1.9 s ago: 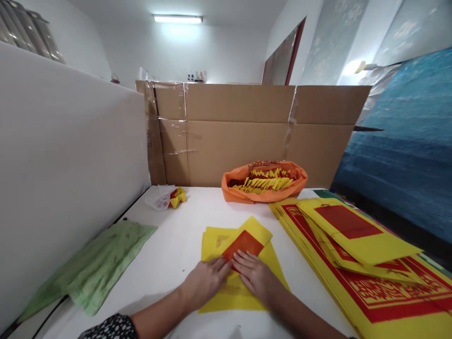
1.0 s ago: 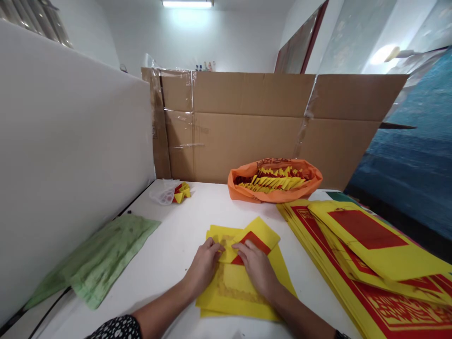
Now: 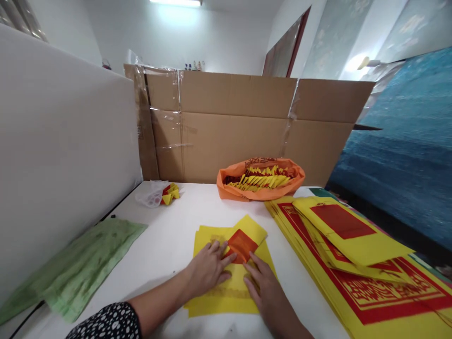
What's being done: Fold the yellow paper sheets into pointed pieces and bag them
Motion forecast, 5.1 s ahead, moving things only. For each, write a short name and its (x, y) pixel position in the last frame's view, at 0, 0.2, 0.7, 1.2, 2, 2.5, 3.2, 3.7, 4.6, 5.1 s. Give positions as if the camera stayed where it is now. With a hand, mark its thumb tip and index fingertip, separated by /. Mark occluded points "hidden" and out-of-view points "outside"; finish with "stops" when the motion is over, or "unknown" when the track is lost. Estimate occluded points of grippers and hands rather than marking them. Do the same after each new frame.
yellow paper sheet with red patch: (242, 245) (241, 245) (236, 241) (239, 249) (245, 245) (248, 246) (251, 246) (241, 243) (236, 250) (236, 248)
left hand: (231, 277)/(236, 254) (220, 266)/(232, 249) (222, 276)/(243, 277) (217, 259)/(225, 259) (211, 246)/(221, 248) (220, 269)/(228, 255) (253, 311)/(257, 267) (225, 248)/(239, 235) (226, 244)/(232, 242) (226, 242)/(234, 240)
right hand: (248, 279)/(242, 265) (249, 275)/(246, 270) (241, 248)/(234, 236) (235, 264)/(232, 245) (237, 249)/(230, 249) (237, 252)/(230, 251) (268, 235)/(266, 235) (253, 249)/(247, 246) (245, 257)/(239, 244) (246, 254)/(240, 241)

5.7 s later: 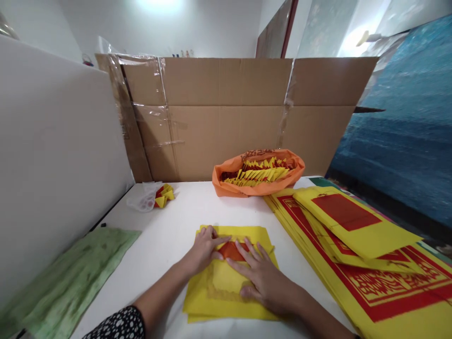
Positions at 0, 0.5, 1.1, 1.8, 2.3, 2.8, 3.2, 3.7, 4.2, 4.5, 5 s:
yellow paper sheet with red patch: (232, 250) (234, 257) (229, 264) (228, 262) (231, 260) (230, 258) (231, 258) (230, 257) (227, 254) (220, 253) (224, 244)
left hand: (228, 256)/(231, 239) (233, 250)/(234, 244) (219, 247)/(226, 253) (222, 297)/(233, 262) (227, 266)/(219, 267) (225, 264)/(219, 264) (224, 263)/(219, 264) (222, 262)/(220, 263) (219, 253)/(217, 238) (214, 242)/(206, 229) (215, 241)/(217, 244)
right hand: (242, 292)/(229, 259) (250, 263)/(258, 231) (247, 272)/(228, 263) (239, 280)/(237, 285) (245, 278)/(237, 266) (244, 285)/(233, 277) (231, 307)/(221, 283) (227, 312)/(220, 283) (228, 278)/(226, 262) (229, 281)/(226, 279) (234, 258)/(235, 251)

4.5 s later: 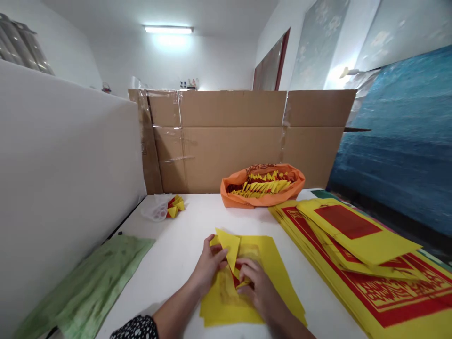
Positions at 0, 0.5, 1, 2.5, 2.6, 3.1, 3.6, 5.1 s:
yellow paper sheet with red patch: (232, 258) (237, 248) (231, 250) (244, 271) (244, 271) (243, 266) (242, 258) (244, 257)
left hand: (227, 246)/(218, 236) (228, 244)/(230, 248) (232, 249)/(235, 254) (242, 269)/(252, 252) (243, 269)/(252, 251) (240, 285)/(251, 252) (242, 261)/(239, 258) (239, 256)/(235, 259)
right hand: (242, 285)/(240, 283) (247, 260)/(247, 255) (243, 264)/(233, 254) (259, 289)/(239, 281) (257, 293)/(238, 285) (250, 278)/(246, 283) (248, 268)/(248, 269) (236, 304)/(235, 277)

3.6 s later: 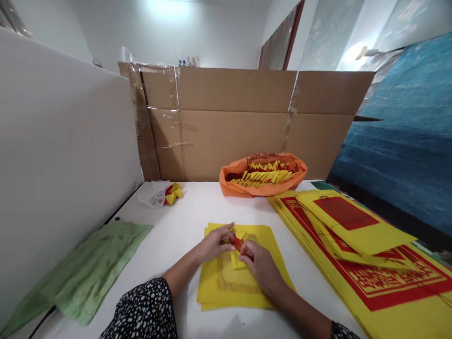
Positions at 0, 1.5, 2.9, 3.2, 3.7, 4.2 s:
yellow paper sheet with red patch: (237, 246) (240, 244) (226, 228) (227, 227) (227, 225) (223, 222)
left hand: (238, 249)/(235, 246) (235, 243)/(230, 246) (219, 217)/(225, 224) (224, 221)/(230, 225) (223, 222)/(231, 227) (227, 227)/(232, 226)
right hand: (243, 255)/(243, 256) (230, 288)/(231, 262) (237, 229)/(245, 240) (232, 232)/(240, 242) (234, 227)/(238, 234) (231, 230)/(228, 233)

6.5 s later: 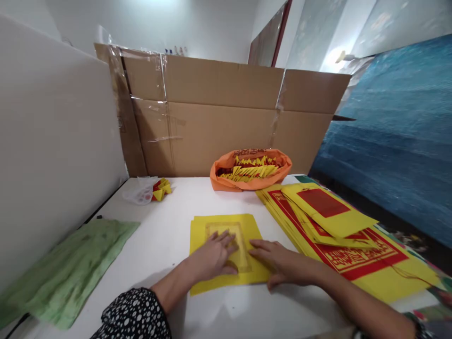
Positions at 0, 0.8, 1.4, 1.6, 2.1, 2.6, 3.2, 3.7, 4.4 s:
yellow paper sheet with red patch: (230, 249) (228, 240) (228, 239) (228, 240) (231, 238) (226, 235) stops
left hand: (238, 272)/(241, 246) (247, 282)/(249, 244) unknown
right hand: (267, 288)/(248, 251) (259, 250)/(256, 228) (257, 246)/(255, 226) (258, 242)/(254, 224) (262, 243)/(251, 240) (248, 226)/(249, 231) (246, 227)/(251, 232) (247, 225)/(252, 230) (247, 225)/(247, 222)

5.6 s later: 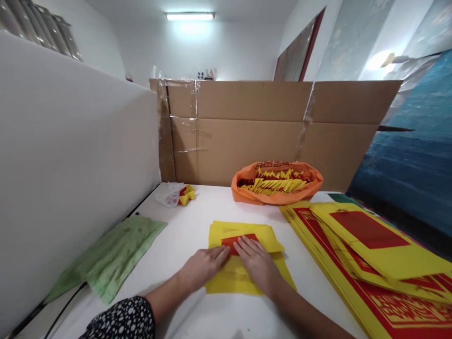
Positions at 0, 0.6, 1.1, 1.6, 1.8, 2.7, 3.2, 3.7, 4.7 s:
yellow paper sheet with red patch: (240, 243) (250, 240) (251, 239) (253, 239) (255, 242) (254, 226) (248, 242) (252, 237) (252, 238)
left hand: (221, 260)/(233, 250) (224, 245)/(226, 238) (220, 240)/(227, 235) (230, 258)/(236, 249) (246, 279)/(246, 252) (238, 261)/(257, 258) (227, 253)/(238, 252) (224, 241)/(227, 233) (220, 241)/(230, 241)
right hand: (244, 255)/(233, 243) (242, 247)/(243, 248) (244, 242)/(238, 242) (244, 251)/(239, 251) (251, 272)/(245, 256) (252, 237)/(250, 232) (258, 240)/(250, 231) (243, 243)/(248, 249) (244, 238)/(239, 240)

